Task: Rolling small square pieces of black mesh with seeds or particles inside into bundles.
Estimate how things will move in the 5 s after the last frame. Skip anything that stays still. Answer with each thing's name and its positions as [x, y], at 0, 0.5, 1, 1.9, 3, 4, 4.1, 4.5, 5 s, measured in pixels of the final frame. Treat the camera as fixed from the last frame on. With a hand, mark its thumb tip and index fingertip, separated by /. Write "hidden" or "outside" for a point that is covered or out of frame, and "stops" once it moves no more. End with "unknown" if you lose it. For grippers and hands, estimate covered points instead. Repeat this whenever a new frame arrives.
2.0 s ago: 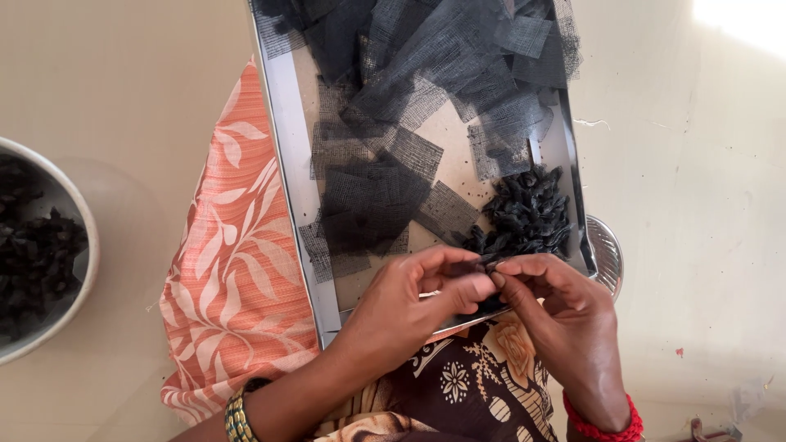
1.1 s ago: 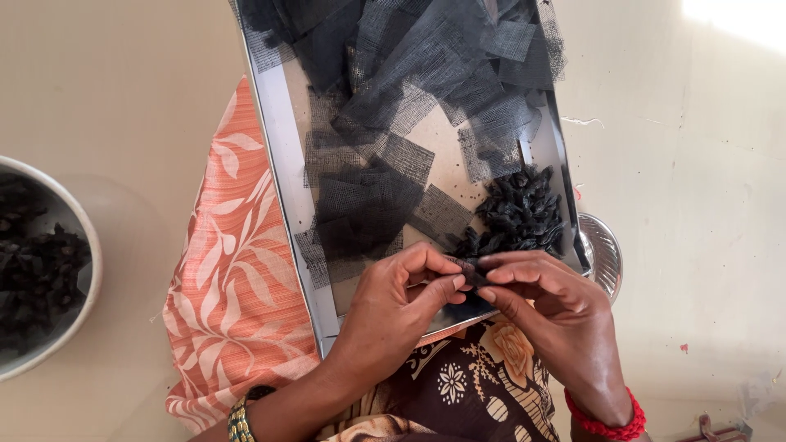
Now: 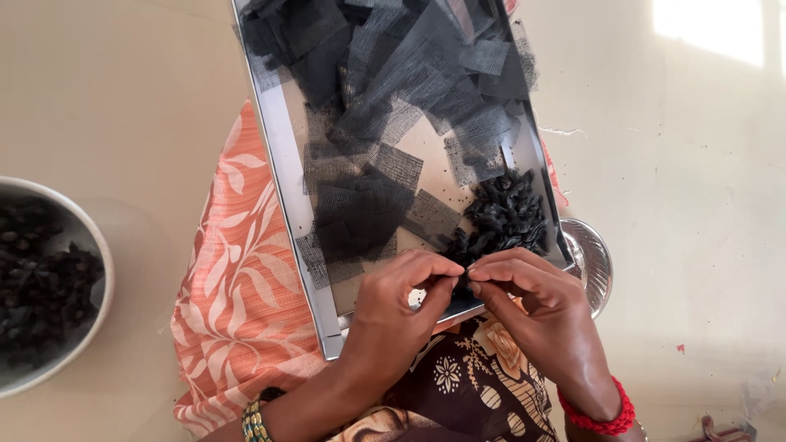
left hand: [452, 281]/[456, 270] [458, 282]/[453, 262] [462, 285]/[468, 271] [465, 284]/[467, 277] [461, 284]/[462, 275] [459, 287]/[460, 274] [460, 286]/[463, 277] [464, 286]/[467, 277] [470, 294]/[475, 278]
right hand: [481, 289]/[472, 272] [472, 285]/[469, 275] [483, 285]/[477, 264] [482, 286]/[475, 280] [480, 291]/[471, 284] [480, 302]/[476, 285] [483, 299]/[478, 288] [488, 290]/[484, 281] [484, 285]/[486, 278]

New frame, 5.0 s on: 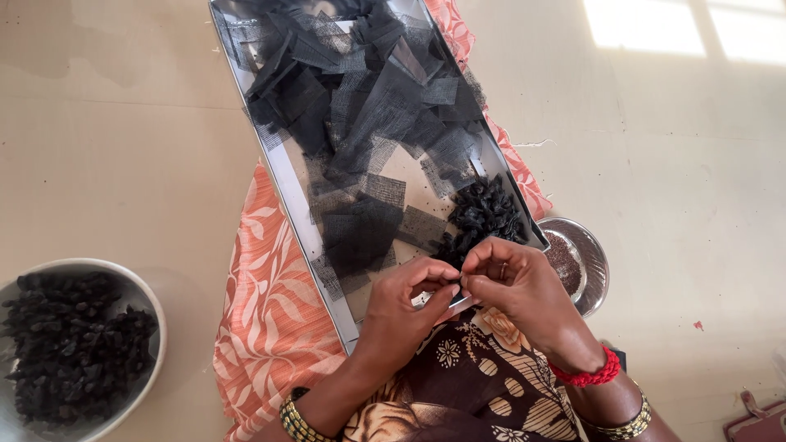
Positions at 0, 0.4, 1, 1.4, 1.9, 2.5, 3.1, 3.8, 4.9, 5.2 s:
left hand: [454, 290]/[456, 277] [444, 277]/[455, 276] [448, 278]/[454, 265] [447, 283]/[454, 277] [459, 298]/[461, 290] [452, 288]/[459, 281] [446, 274]/[458, 275] [455, 299]/[463, 288] [448, 282]/[458, 278] [451, 294]/[454, 290]

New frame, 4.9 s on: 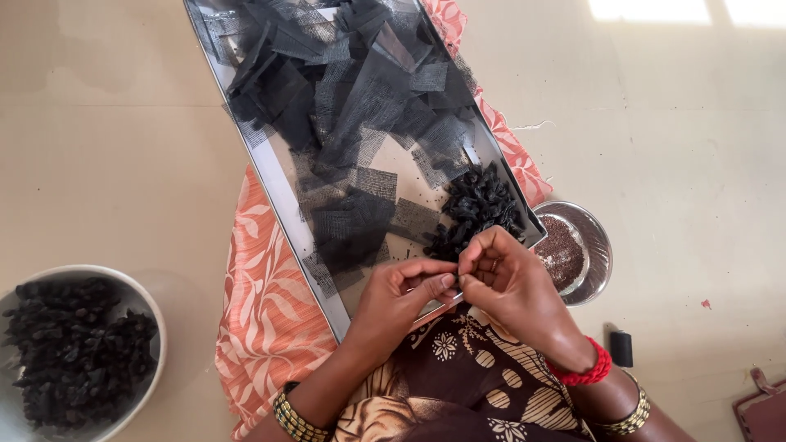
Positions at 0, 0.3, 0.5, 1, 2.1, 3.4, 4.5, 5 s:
black mesh square: [414, 221] [414, 221] [414, 221] [413, 220] [410, 237] [430, 259] [443, 277] [450, 274]
left hand: [448, 279]/[459, 275] [452, 291]/[455, 287] [454, 286]/[460, 274] [405, 254]/[403, 232] [398, 252]/[405, 241] [433, 269]/[428, 246] [432, 268]/[444, 268] [437, 266]/[447, 264]
right hand: [463, 283]/[467, 262] [467, 286]/[466, 269] [474, 276]/[475, 264] [429, 247]/[429, 227] [428, 217]/[425, 213] [448, 259]/[440, 240] [581, 217]/[576, 209] [553, 240]/[548, 236]

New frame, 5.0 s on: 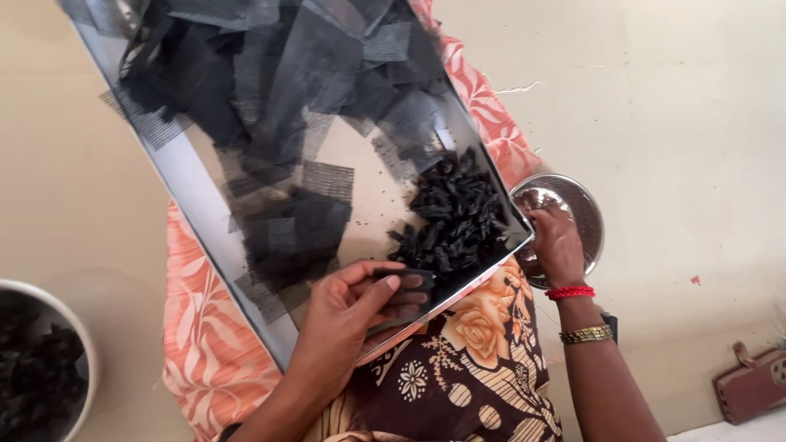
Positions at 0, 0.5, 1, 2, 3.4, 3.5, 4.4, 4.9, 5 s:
black mesh square: [404, 293] [402, 296] [401, 299] [401, 300] [426, 294] [419, 292] [406, 294] [412, 293] [412, 295]
left hand: [392, 278]/[406, 272] [387, 275]/[405, 285] [385, 274]/[404, 294] [402, 302]/[398, 267] [409, 291]/[423, 287] [399, 290]/[415, 282] [391, 286]/[410, 272] [399, 295]/[418, 271] [397, 295]/[417, 272]
right hand: [539, 219]/[534, 213] [533, 227]/[532, 213] [531, 229]/[538, 219] [446, 279]/[431, 243] [510, 244]/[496, 228] [564, 208]/[558, 194] [523, 263]/[522, 255] [584, 242]/[575, 231] [564, 258]/[553, 248]

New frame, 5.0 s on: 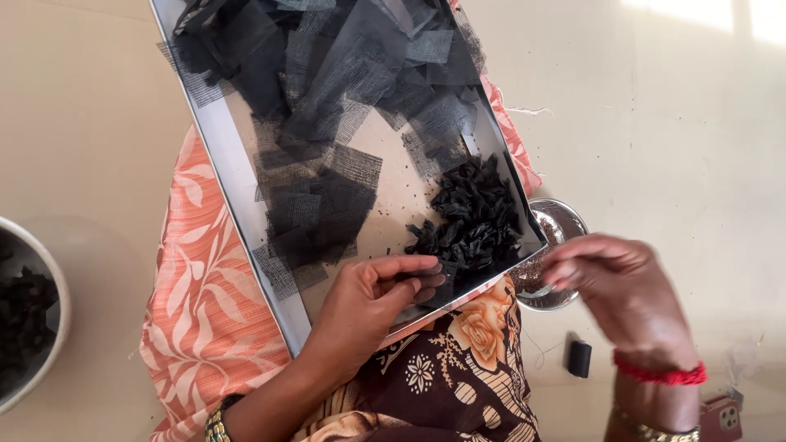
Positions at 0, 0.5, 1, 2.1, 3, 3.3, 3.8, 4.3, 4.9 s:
black mesh square: [431, 284] [422, 285] [423, 290] [424, 285] [430, 278] [429, 279] [417, 278] [413, 276] [417, 281]
left hand: [417, 282]/[437, 263] [411, 287]/[434, 264] [411, 292]/[435, 267] [415, 285]/[437, 267] [413, 278]/[433, 255] [416, 280]/[435, 252] [411, 285]/[427, 247] [408, 277]/[418, 250] [407, 272]/[412, 275]
right hand: [573, 264]/[565, 254] [445, 285]/[432, 271] [454, 287]/[439, 276] [471, 284]/[456, 270] [598, 228]/[605, 216] [467, 280]/[459, 243] [437, 281]/[428, 254] [441, 285]/[429, 269] [436, 294]/[425, 281]

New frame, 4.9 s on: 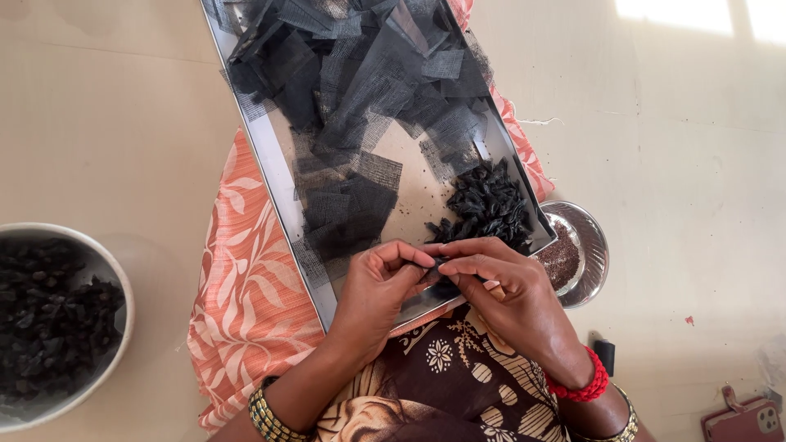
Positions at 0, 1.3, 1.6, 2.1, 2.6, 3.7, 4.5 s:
black mesh square: [435, 268] [447, 263] [451, 260] [454, 266] [455, 270] [460, 268] [452, 267]
left hand: [426, 262]/[431, 265] [429, 266]/[441, 259] [454, 281]/[451, 260] [448, 274]/[451, 263] [448, 273]/[450, 264] [452, 274]/[455, 265] [454, 273]/[448, 265]
right hand: [453, 276]/[442, 264] [470, 263]/[457, 250] [474, 259]/[463, 249] [467, 268]/[456, 253] [461, 273]/[446, 254] [465, 272]/[455, 261] [460, 272]/[450, 266]

